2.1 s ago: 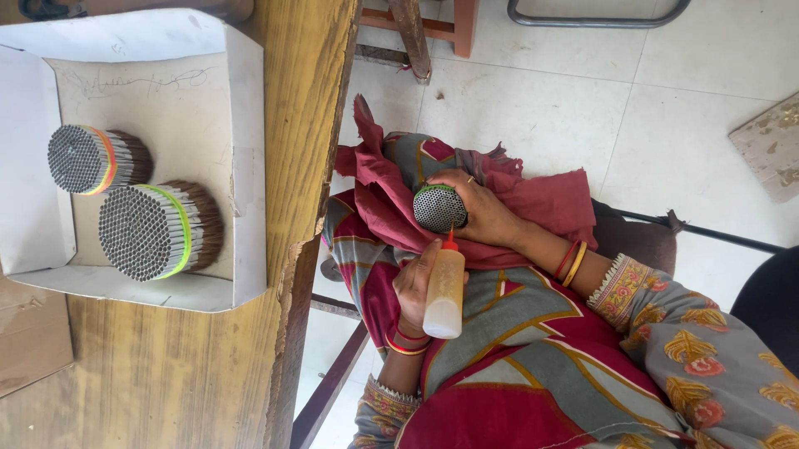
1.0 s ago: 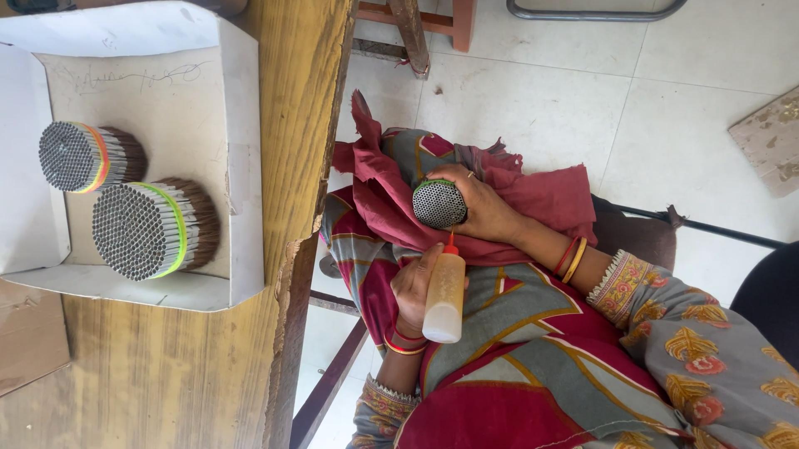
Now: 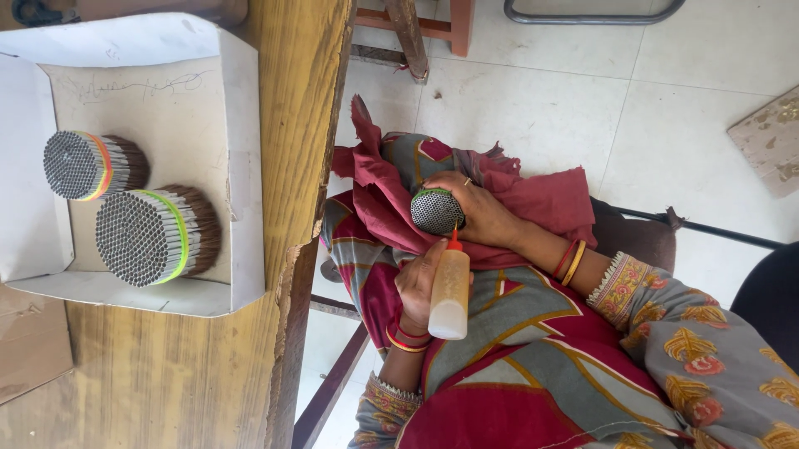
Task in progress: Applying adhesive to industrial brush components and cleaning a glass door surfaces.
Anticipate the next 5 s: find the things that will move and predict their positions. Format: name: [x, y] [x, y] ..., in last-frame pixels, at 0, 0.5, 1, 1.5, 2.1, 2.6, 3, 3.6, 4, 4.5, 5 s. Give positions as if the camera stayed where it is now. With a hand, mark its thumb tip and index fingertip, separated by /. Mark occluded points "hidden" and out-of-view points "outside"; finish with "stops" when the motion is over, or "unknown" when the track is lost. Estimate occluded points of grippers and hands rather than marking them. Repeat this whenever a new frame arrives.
glue squeeze bottle with red nozzle: [451, 289] [449, 286] [448, 287] [448, 280] [427, 276] [433, 274] [437, 279] [437, 275] [437, 278] stops
left hand: [474, 271]/[442, 237] [471, 265]/[440, 235] [469, 266]/[438, 236] [468, 259]/[435, 229] [452, 250]/[422, 228] [457, 251]/[421, 224] [459, 253]/[426, 226] stops

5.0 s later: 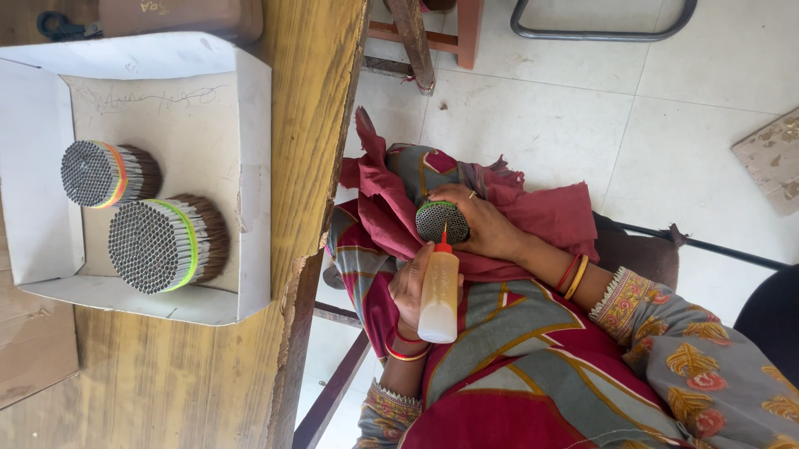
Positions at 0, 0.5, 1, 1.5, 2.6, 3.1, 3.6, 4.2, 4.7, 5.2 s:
left hand: [463, 268]/[429, 242] [465, 271]/[431, 243] [466, 274]/[434, 244] [468, 275]/[435, 247] [468, 278]/[435, 246] [468, 279]/[436, 249] [468, 283]/[436, 250] [470, 285]/[438, 253] [473, 285]/[440, 252] [460, 270]/[429, 245]

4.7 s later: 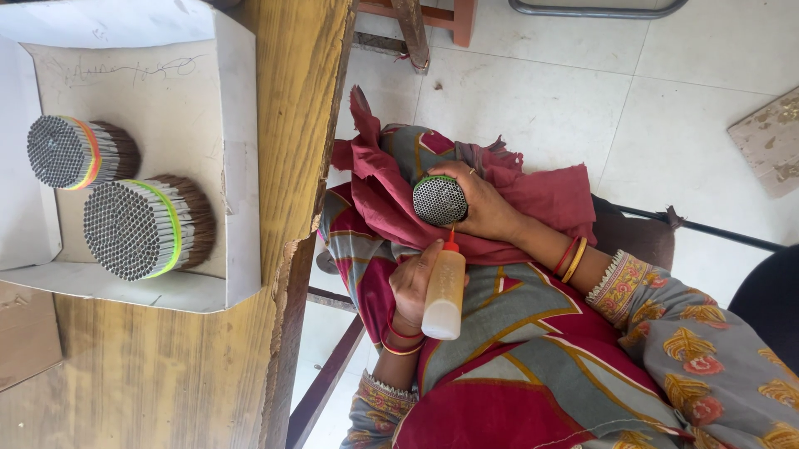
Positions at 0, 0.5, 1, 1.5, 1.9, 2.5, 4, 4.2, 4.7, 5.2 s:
glue squeeze bottle with red nozzle: [444, 291] [434, 280] [435, 268] [435, 269] [437, 274] [436, 272] [438, 277] stops
left hand: [471, 272]/[437, 239] [457, 257]/[426, 231] [457, 244]/[423, 221] [457, 245]/[421, 219] [459, 248]/[425, 224] [459, 248]/[422, 221] [462, 254]/[428, 225] stops

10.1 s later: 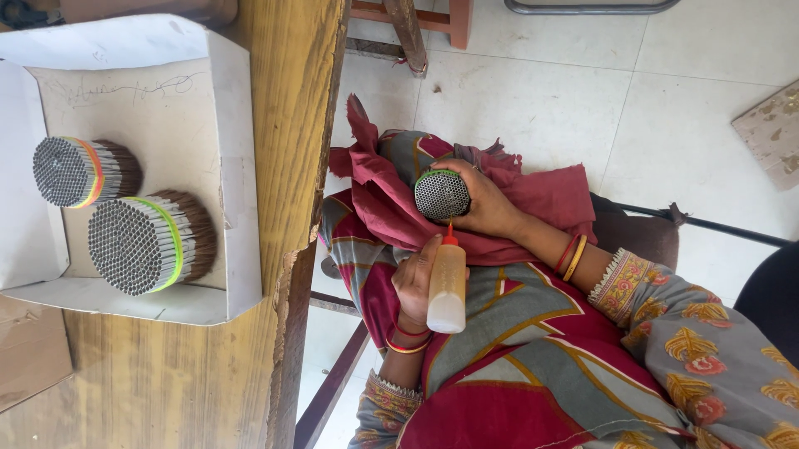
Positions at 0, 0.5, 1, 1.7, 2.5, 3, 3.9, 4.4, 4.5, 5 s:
glue squeeze bottle with red nozzle: [447, 284] [447, 285] [437, 274] [439, 268] [445, 264] [444, 264] [437, 268] stops
left hand: [469, 265]/[436, 232] [470, 266]/[435, 234] [458, 250]/[422, 224] [459, 242]/[422, 219] [466, 242]/[427, 215] [464, 241]/[425, 218] stops

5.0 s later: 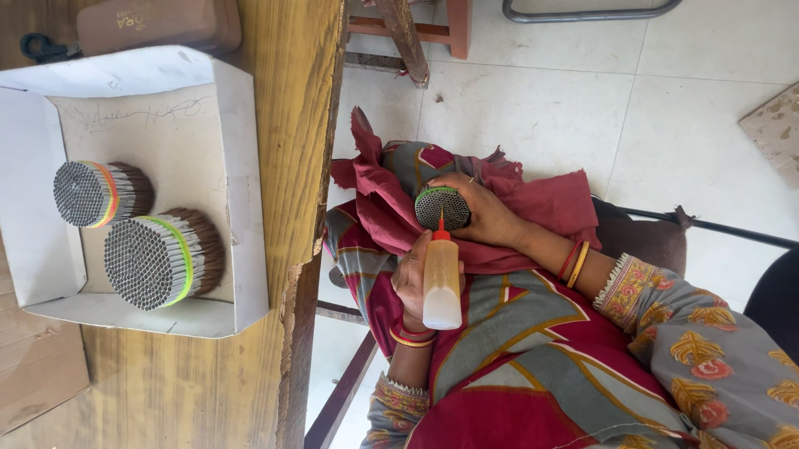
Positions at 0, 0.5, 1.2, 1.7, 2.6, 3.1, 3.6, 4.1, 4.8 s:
left hand: [461, 255]/[425, 230] [464, 258]/[427, 232] [464, 261]/[427, 233] [467, 264]/[430, 234] [468, 267]/[432, 238] stops

